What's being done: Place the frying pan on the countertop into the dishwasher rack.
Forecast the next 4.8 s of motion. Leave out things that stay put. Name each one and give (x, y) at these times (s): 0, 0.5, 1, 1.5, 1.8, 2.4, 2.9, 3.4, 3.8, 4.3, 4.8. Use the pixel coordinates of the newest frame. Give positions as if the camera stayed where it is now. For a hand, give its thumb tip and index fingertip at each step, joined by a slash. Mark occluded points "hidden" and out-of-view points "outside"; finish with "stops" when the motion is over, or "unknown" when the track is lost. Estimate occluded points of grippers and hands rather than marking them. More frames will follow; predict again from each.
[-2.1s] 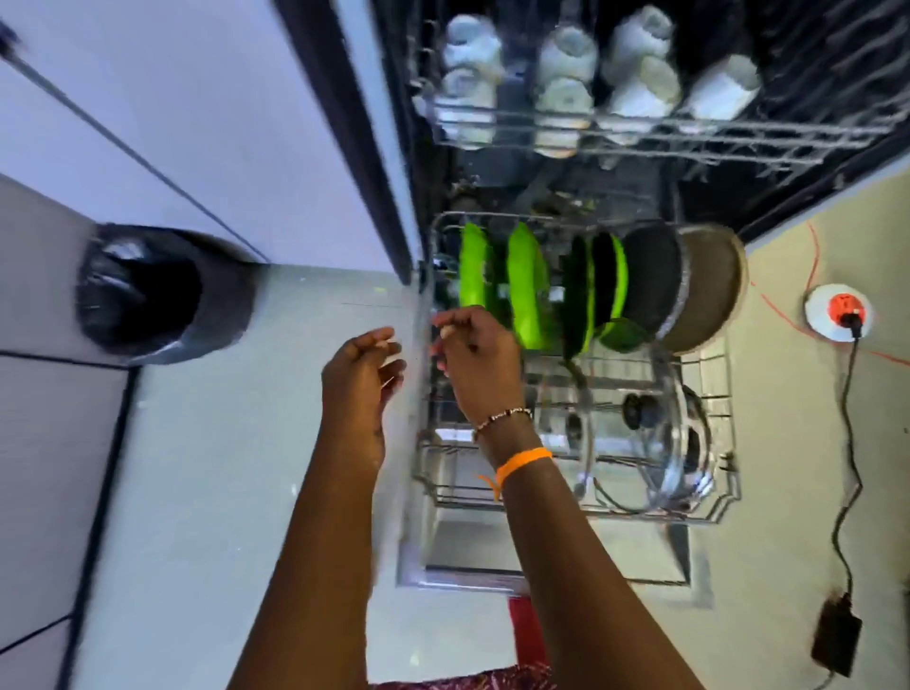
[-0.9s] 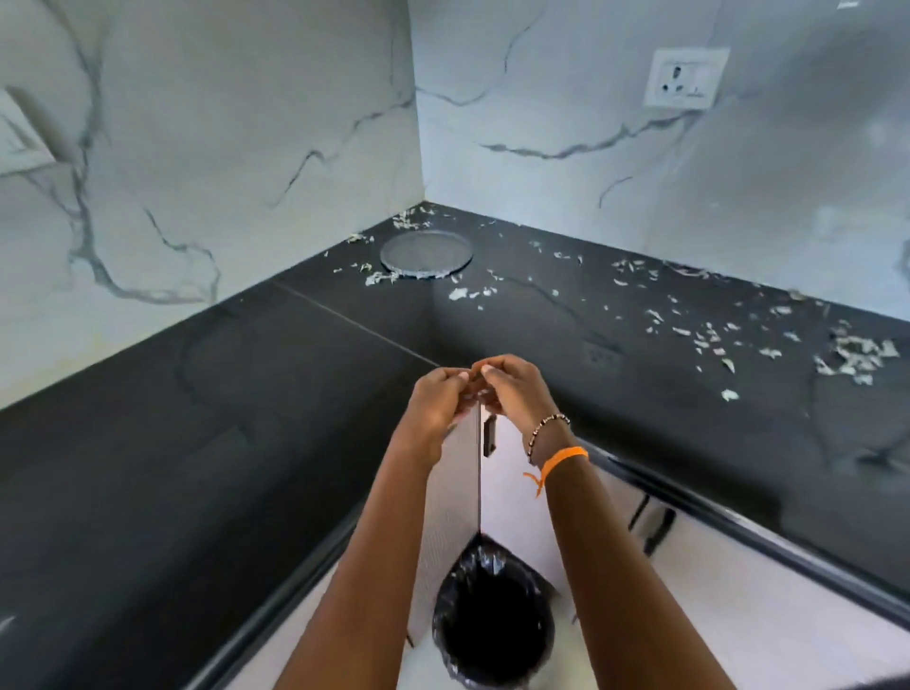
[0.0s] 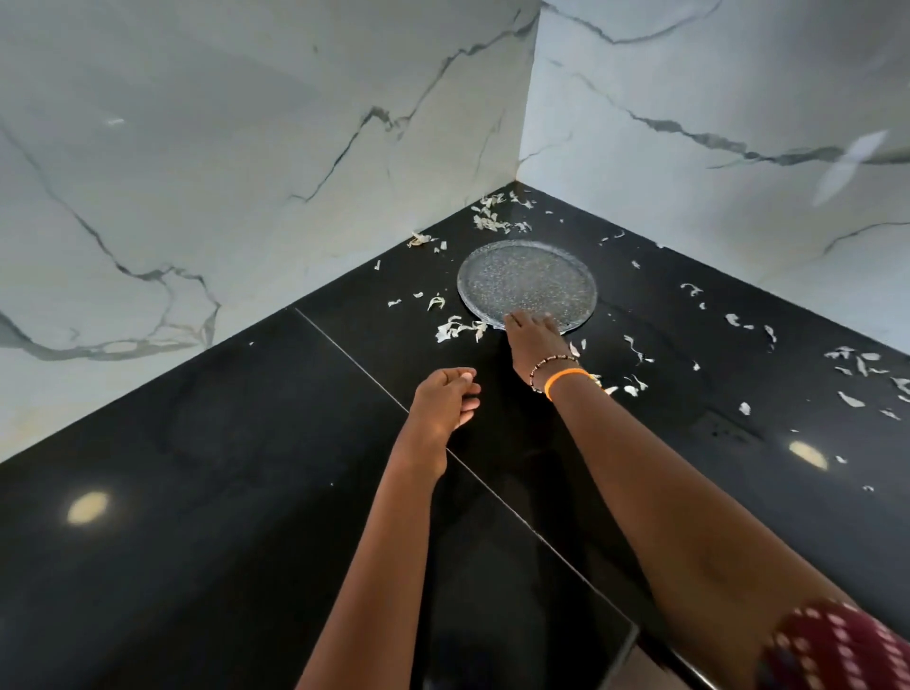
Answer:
grey speckled frying pan: (526, 285) (530, 294) (854, 499) outside hidden hidden hidden hidden outside outside outside
left hand: (463, 377)/(477, 372) (480, 377)/(498, 369) (696, 449)/(729, 451) outside outside outside unknown
right hand: (523, 346)/(510, 311) (575, 315)/(559, 295) (882, 511)/(896, 495) outside outside unknown

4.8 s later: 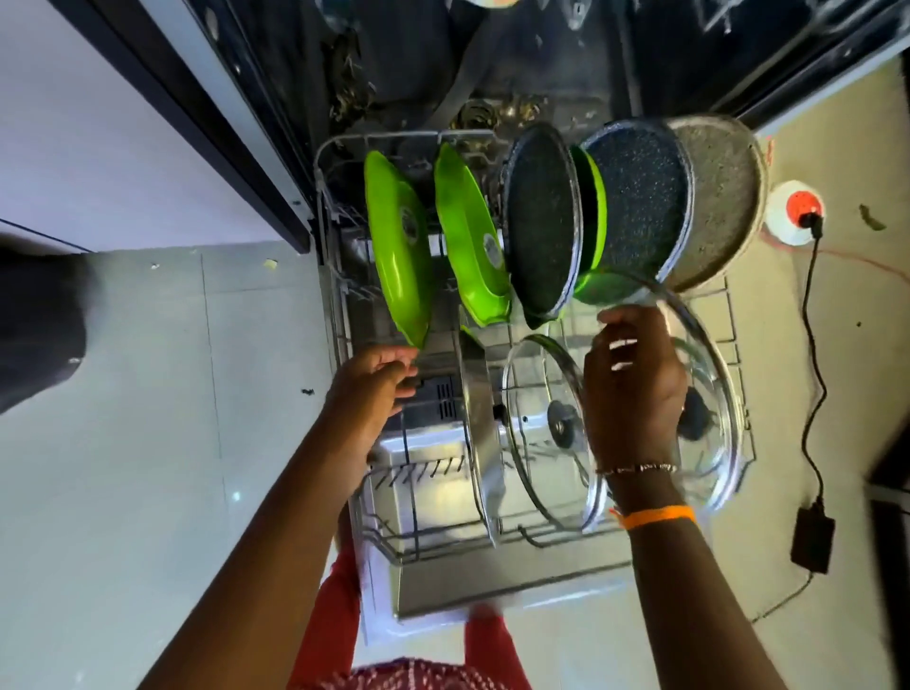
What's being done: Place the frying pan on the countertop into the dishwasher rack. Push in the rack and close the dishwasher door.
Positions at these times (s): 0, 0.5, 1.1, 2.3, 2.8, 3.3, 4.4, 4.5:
lower wire dishwasher rack: (533, 341) (533, 341) (548, 342) (519, 195) (509, 131) (509, 91) hidden hidden
left hand: (398, 359)/(415, 347) (457, 584)/(477, 594) (473, 558)/(477, 552) (428, 326)/(424, 317) (433, 229)/(431, 227) (424, 218)/(428, 187) (448, 530)/(455, 529) (443, 561)/(451, 562)
right hand: (610, 338)/(602, 320) (603, 560)/(590, 545) (615, 515)/(613, 501) (595, 323)/(600, 317) (588, 218)/(578, 229) (581, 162)/(569, 179) (583, 514)/(573, 513) (596, 563)/(588, 561)

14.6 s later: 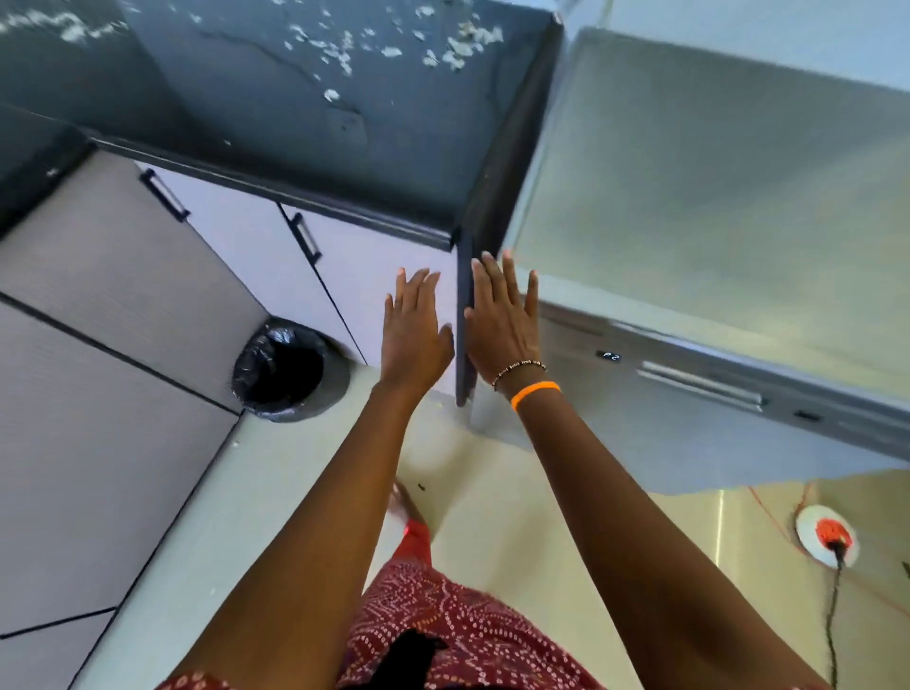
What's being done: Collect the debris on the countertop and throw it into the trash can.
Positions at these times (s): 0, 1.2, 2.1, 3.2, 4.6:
pile of pale peel scraps: (398, 46) (423, 28) (388, 45) (283, 18) (212, 17)
left hand: (445, 316)/(431, 267) (358, 75)/(321, 39) (361, 24)/(341, 7) outside/(218, 1) (134, 29)/(145, 28)
right hand: (476, 308)/(480, 256) (351, 32)/(385, 13) outside outside (197, 109)/(190, 89)

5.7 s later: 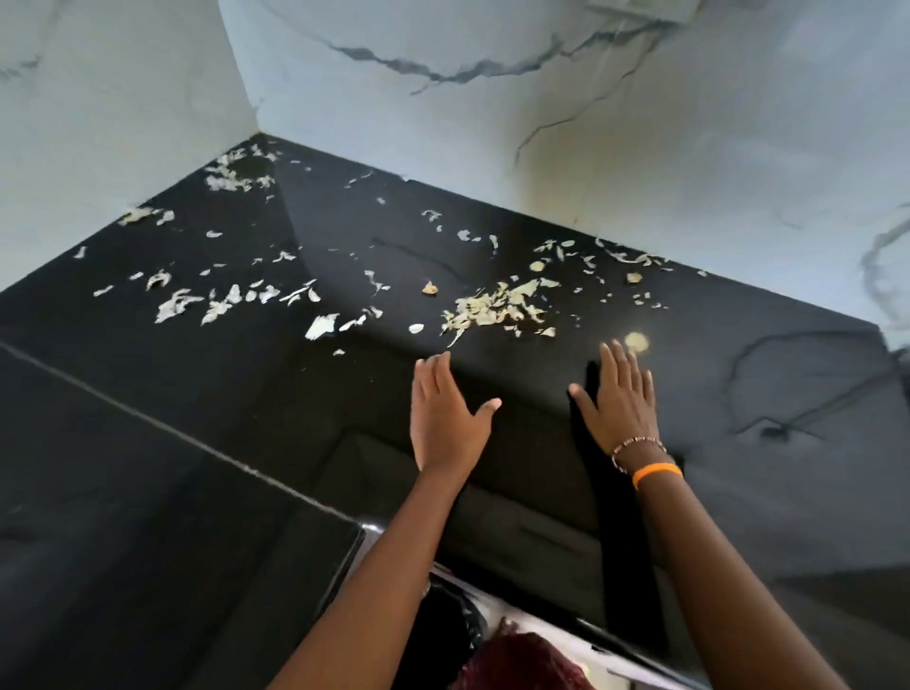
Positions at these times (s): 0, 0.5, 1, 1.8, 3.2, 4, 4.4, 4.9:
pile of pale peel scraps: (498, 307) (509, 295) (512, 301) (515, 300) (507, 291) (391, 290) (379, 290) (378, 290)
left hand: (495, 393)/(445, 350) (535, 348)/(473, 278) (547, 327)/(507, 256) (549, 323)/(509, 257) (515, 271)/(478, 242) (236, 315)/(216, 295) (177, 330)/(181, 322) (149, 331)/(159, 319)
right hand: (576, 383)/(608, 345) (514, 298)/(543, 280) (576, 275)/(604, 255) (624, 253)/(640, 237) (528, 267)/(522, 246) (335, 334)/(340, 296) (335, 352)/(331, 316) (285, 371)/(276, 332)

